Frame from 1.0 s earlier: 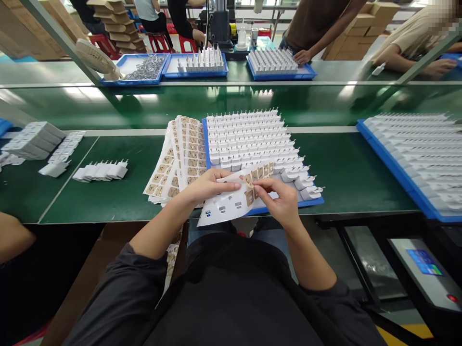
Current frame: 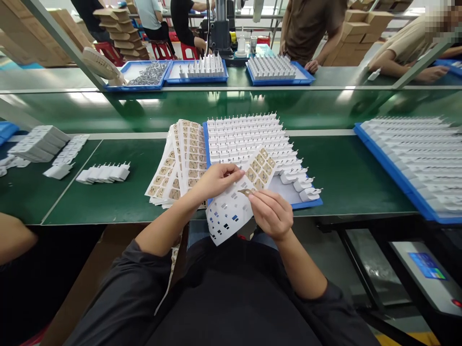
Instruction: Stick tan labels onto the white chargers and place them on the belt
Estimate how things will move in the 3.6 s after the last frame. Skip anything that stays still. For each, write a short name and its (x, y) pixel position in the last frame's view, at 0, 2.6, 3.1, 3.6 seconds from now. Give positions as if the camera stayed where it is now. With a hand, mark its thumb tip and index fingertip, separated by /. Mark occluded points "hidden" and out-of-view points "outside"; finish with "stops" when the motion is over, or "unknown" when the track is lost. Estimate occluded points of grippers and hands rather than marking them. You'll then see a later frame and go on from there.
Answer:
tan label: (245, 191) hidden (214, 205) (209, 201)
right hand: (253, 201)/(246, 198) (252, 160)/(251, 157) (230, 210)/(222, 201) (226, 211)/(217, 200)

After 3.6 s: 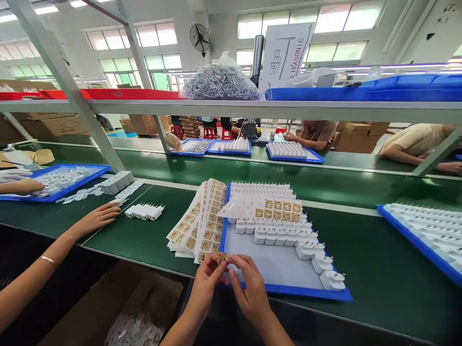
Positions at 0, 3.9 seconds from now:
left hand: (226, 261)/(224, 262) (220, 316)/(216, 317)

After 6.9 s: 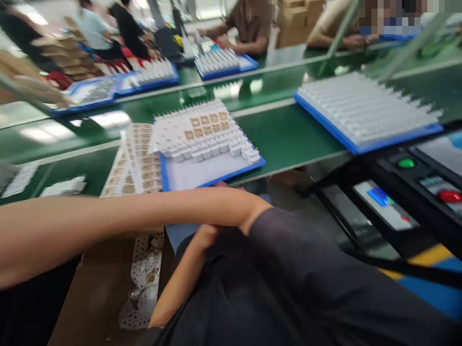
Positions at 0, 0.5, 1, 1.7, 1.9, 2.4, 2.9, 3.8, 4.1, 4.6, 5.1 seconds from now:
tan label: hidden hidden (193, 155) (217, 159) (215, 158) (184, 164) (187, 162) (185, 164) stops
white charger: (200, 154) (200, 154) (200, 154) (191, 155) (179, 164) (185, 165) stops

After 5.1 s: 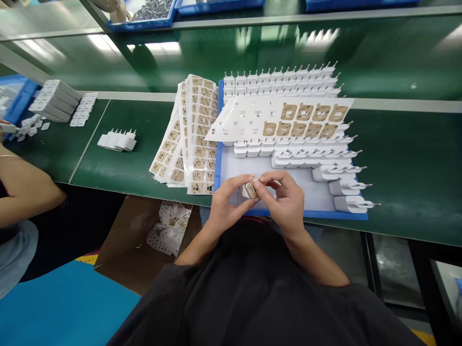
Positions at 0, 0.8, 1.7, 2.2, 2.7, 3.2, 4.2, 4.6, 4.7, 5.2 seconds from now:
white charger: (249, 189) (244, 187) (254, 191) (251, 194) (251, 194) (251, 193) (117, 213) (128, 155) (134, 143) (124, 142)
left hand: (258, 198)/(254, 179) (253, 197)/(241, 184) (259, 199)/(252, 186) (255, 198)/(252, 195) (255, 199)/(252, 194) (255, 199)/(250, 193) (123, 215)/(105, 208) (137, 161)/(127, 153) (140, 148)/(131, 142) (140, 118)/(135, 118)
right hand: (256, 183)/(259, 183) (252, 185)/(249, 182) (260, 189)/(258, 190) (254, 192)/(255, 188) (256, 190)/(256, 189) (257, 190)/(254, 188) (174, 224)/(171, 223) (199, 230)/(195, 232) (203, 228)/(198, 232) (242, 252)/(230, 251)

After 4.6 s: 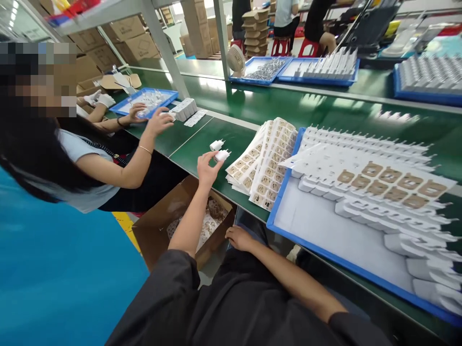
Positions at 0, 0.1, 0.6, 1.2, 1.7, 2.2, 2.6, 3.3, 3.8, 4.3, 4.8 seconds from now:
white backing sheet with tan labels: (365, 173) (365, 173) (365, 173) (364, 174) (366, 176) (373, 170) (381, 172) stops
white charger: (222, 156) (226, 150) (221, 147) (215, 144) stops
tan label: (346, 177) (346, 177) (346, 177) (346, 177) (345, 177) (417, 195) (396, 216) (361, 250) (354, 244) (350, 232) (348, 231)
white charger: (342, 209) (342, 209) (342, 209) (342, 209) (342, 209) (342, 209) (337, 216) (327, 233) (325, 227) stops
left hand: (222, 162)/(219, 154) (226, 154)/(223, 148) (248, 137)/(239, 135) (343, 173)/(348, 163) (340, 171)/(344, 162) (350, 174)/(364, 157) (353, 218)/(355, 214) (341, 244)/(338, 222) (335, 239)/(326, 218) (332, 240)/(334, 220) (331, 240)/(336, 220)
right hand: (229, 241)/(224, 241) (234, 242)/(228, 242) (292, 278)/(278, 271) (362, 179)/(351, 174) (350, 174)/(343, 178) (419, 199)/(413, 200) (440, 268)/(451, 272) (371, 246)/(374, 248) (366, 239)/(367, 241) (365, 230)/(365, 233) (362, 230)/(362, 232)

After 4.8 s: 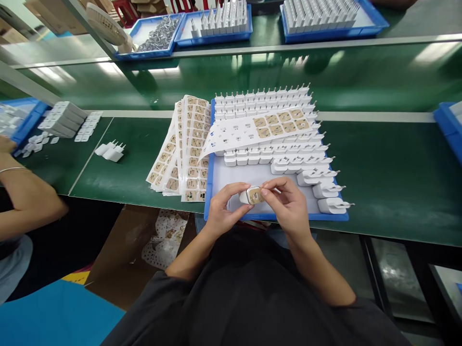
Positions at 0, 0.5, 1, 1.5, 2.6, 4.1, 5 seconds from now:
white charger: (249, 196) (249, 195) (249, 195) (244, 194) (247, 196) (121, 157) (107, 155)
left hand: (251, 206)/(249, 187) (251, 206)/(249, 188) (251, 205)/(250, 188) (247, 203)/(239, 188) (249, 204)/(244, 200) (134, 161)/(122, 158) (245, 141)/(247, 138)
right hand: (263, 189)/(265, 190) (261, 190)/(264, 190) (258, 190)/(261, 190) (249, 198)/(251, 187) (252, 193)/(254, 193) (196, 237)/(189, 241) (274, 137)/(265, 132)

